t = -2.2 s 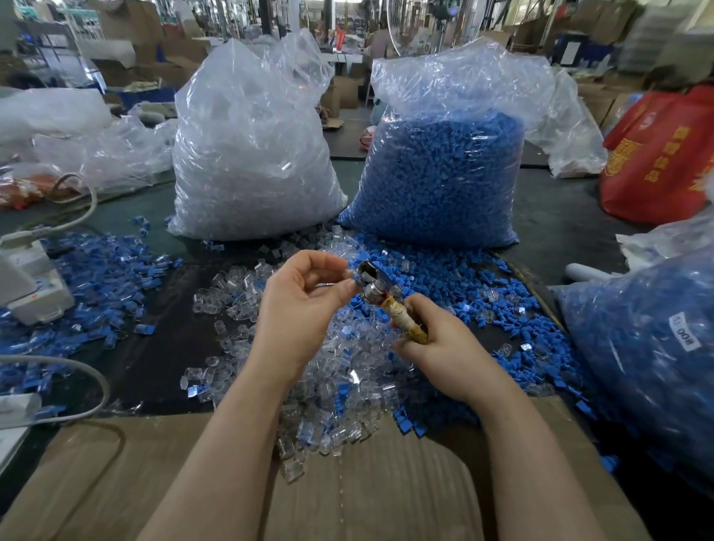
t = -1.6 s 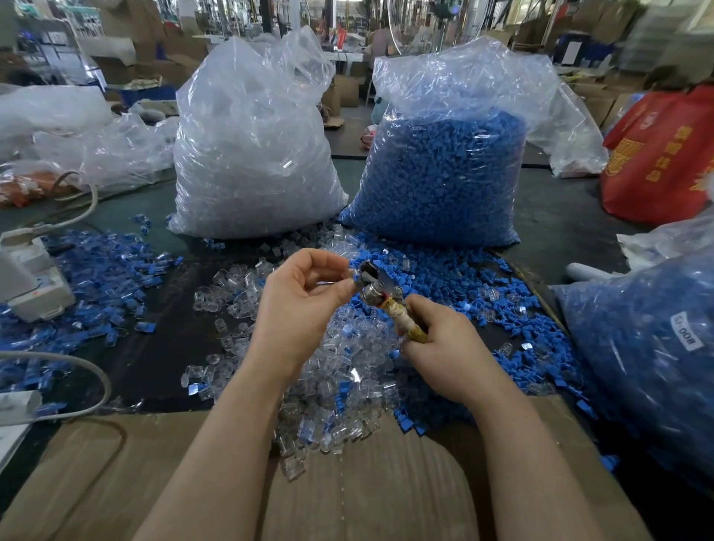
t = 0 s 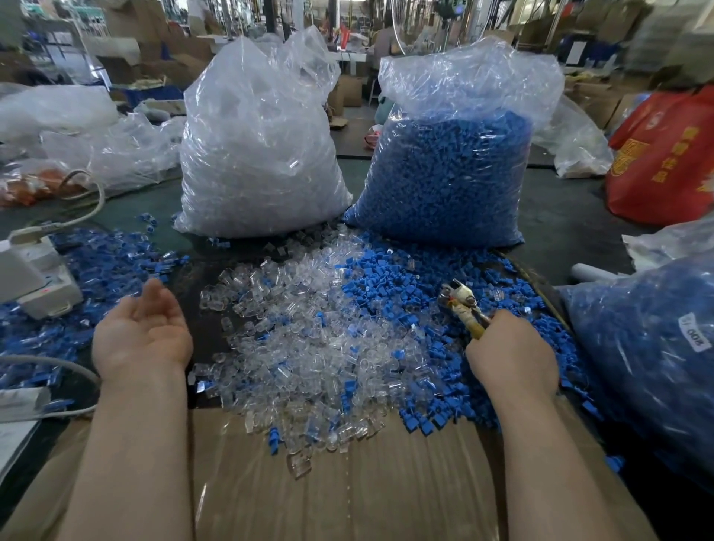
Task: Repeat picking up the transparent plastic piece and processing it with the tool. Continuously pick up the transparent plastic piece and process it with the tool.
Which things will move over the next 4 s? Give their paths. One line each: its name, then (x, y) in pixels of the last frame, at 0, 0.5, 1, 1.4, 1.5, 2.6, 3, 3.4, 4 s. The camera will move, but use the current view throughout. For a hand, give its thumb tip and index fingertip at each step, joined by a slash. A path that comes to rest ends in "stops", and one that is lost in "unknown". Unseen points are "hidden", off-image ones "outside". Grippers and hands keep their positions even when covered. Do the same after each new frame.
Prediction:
yellow-handled metal pliers: (465, 311) (458, 312) (451, 311) (452, 274) (449, 265) (415, 268) (415, 270) (410, 275) (404, 303)
small transparent plastic piece: hidden hidden hidden (339, 282) (356, 281) (380, 286) (384, 286) (378, 279) (369, 275)
left hand: (150, 287)/(154, 277) (268, 321)/(270, 326) (280, 304)/(279, 309) (338, 293)/(337, 283) (356, 295)/(352, 278) (392, 299)/(384, 274) (389, 295)/(386, 279) (378, 289)/(375, 274) (367, 285)/(360, 262)
right hand: (481, 341)/(495, 332) (473, 336)/(483, 323) (467, 332)/(474, 327) (441, 295)/(447, 301) (425, 288)/(427, 292) (391, 290)/(396, 297) (393, 289)/(395, 295) (393, 295)/(395, 299) (401, 329)/(410, 324)

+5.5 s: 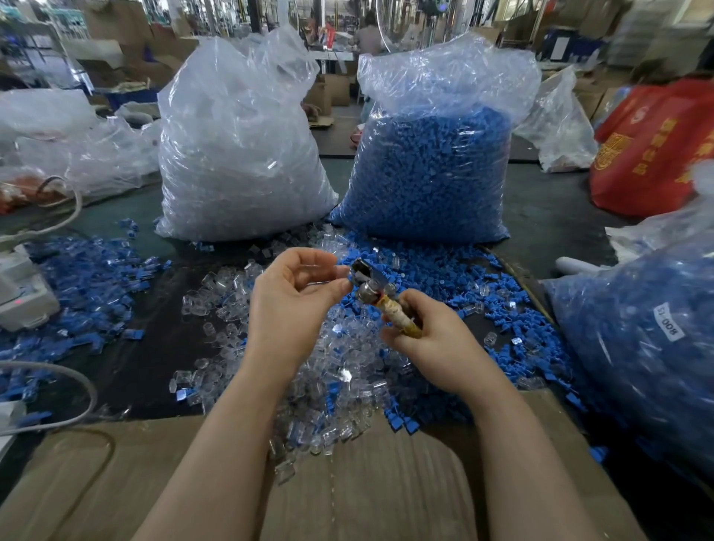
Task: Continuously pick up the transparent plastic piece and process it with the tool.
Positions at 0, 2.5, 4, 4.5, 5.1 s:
yellow-handled metal pliers: (386, 301) (445, 308) (411, 273) (405, 269) (403, 269)
small transparent plastic piece: hidden hidden (358, 295) (373, 290) (373, 291)
left hand: (346, 286)/(337, 263) (137, 282)/(149, 279) (359, 293)/(355, 292) (375, 295)/(375, 287) (375, 299)/(373, 284)
right hand: (378, 328)/(393, 325) (458, 331)/(474, 321) (396, 302)/(406, 303) (376, 296)/(382, 296) (378, 292)/(378, 297)

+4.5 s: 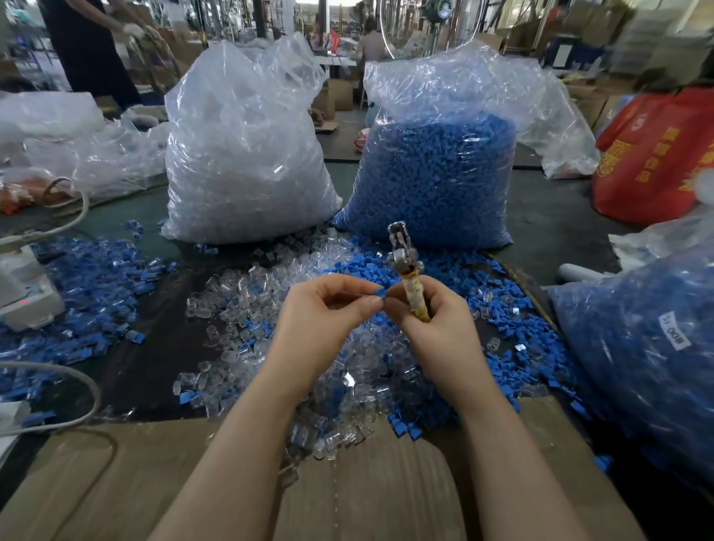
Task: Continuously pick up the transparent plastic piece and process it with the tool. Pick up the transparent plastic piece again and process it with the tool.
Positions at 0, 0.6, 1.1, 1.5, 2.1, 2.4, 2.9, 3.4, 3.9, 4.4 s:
yellow-handled metal pliers: (409, 274) (407, 274) (425, 268) (415, 271) (407, 274) stops
left hand: (379, 300)/(379, 292) (378, 304)/(377, 289) (382, 305)/(371, 288) (380, 305)/(370, 289) (374, 299)/(376, 283) (375, 299)/(376, 286) (374, 302)/(373, 282) (375, 299)/(373, 281) (374, 299)/(370, 285) (371, 298)/(367, 281)
right hand: (380, 301)/(386, 301) (382, 297)/(382, 302) (394, 286)/(397, 293) (386, 289)/(395, 303) (383, 290)/(396, 307) (381, 291)/(396, 307) (381, 290)/(392, 303) (385, 294)/(388, 300) (378, 295)/(383, 300) (383, 293)/(387, 300)

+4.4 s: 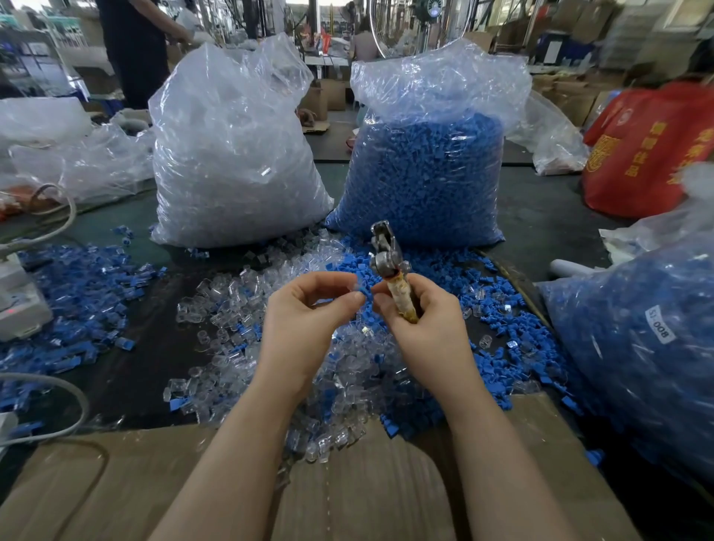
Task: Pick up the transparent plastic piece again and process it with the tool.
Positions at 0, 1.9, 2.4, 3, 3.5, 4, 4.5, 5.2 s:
yellow-handled metal pliers: (394, 276) (446, 299) (429, 293) (381, 298) (480, 306) (418, 299) (391, 294) (386, 288)
right hand: (374, 294)/(378, 301) (453, 310)/(463, 286) (437, 311)/(449, 308) (409, 331)/(411, 292) (489, 343)/(519, 336) (439, 329)/(441, 329) (395, 314)/(406, 314) (389, 311)/(401, 313)

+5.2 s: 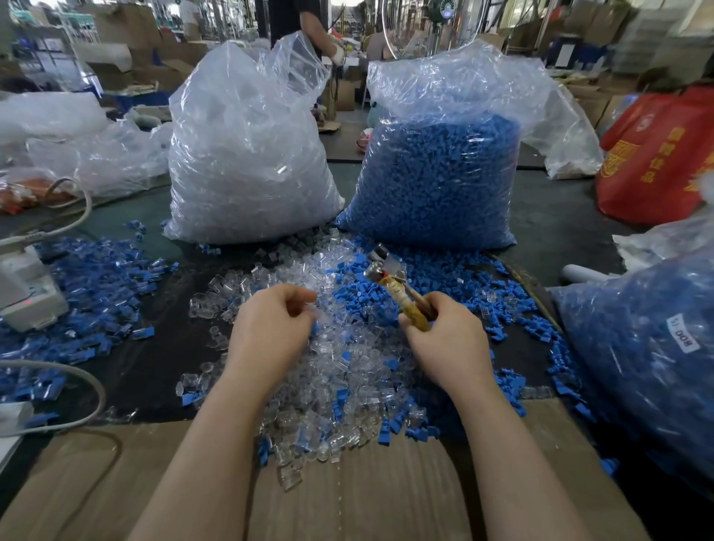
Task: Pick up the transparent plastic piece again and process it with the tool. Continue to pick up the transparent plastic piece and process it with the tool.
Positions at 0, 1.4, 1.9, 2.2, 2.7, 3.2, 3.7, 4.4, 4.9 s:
yellow-handled metal pliers: (398, 290) (409, 260) (403, 264) (390, 267) (391, 264) (402, 260) (396, 277) (377, 295) (378, 298)
small transparent plastic piece: hidden (364, 292) (366, 290) (373, 294) (370, 289) (366, 283) (352, 264) (345, 260) (346, 259)
left hand: (313, 308)/(318, 296) (369, 303)/(366, 281) (360, 300)/(368, 283) (366, 298)/(375, 285) (372, 297)/(376, 277) (366, 293)/(367, 276) (359, 278)/(353, 262) (345, 276)/(340, 257) (348, 274)/(342, 255)
right hand: (400, 312)/(413, 315) (386, 295)/(393, 289) (381, 297)/(394, 292) (374, 301)/(385, 296) (375, 299)/(383, 295) (381, 295)/(388, 294) (380, 317)/(387, 312) (376, 341)/(383, 324) (391, 346)/(388, 334)

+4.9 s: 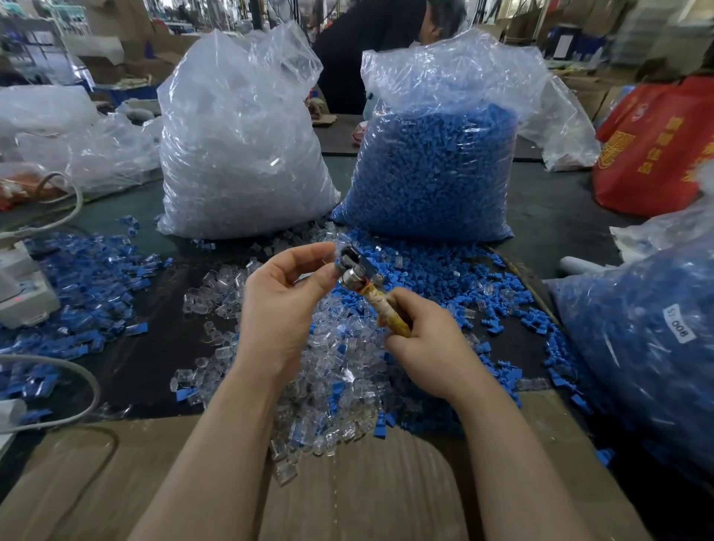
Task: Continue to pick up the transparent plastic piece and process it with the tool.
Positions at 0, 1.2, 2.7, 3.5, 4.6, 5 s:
yellow-handled metal pliers: (373, 291) (418, 282) (414, 261) (403, 257) (391, 261) (390, 261)
left hand: (341, 267)/(336, 248) (166, 273)/(172, 269) (333, 311)/(330, 311) (358, 298)/(354, 272) (362, 286)/(360, 268) (358, 284)/(354, 270)
right hand: (386, 340)/(383, 327) (424, 306)/(433, 315) (400, 293)/(410, 299) (381, 288)/(390, 298) (375, 291)/(373, 293) (373, 290)/(374, 295)

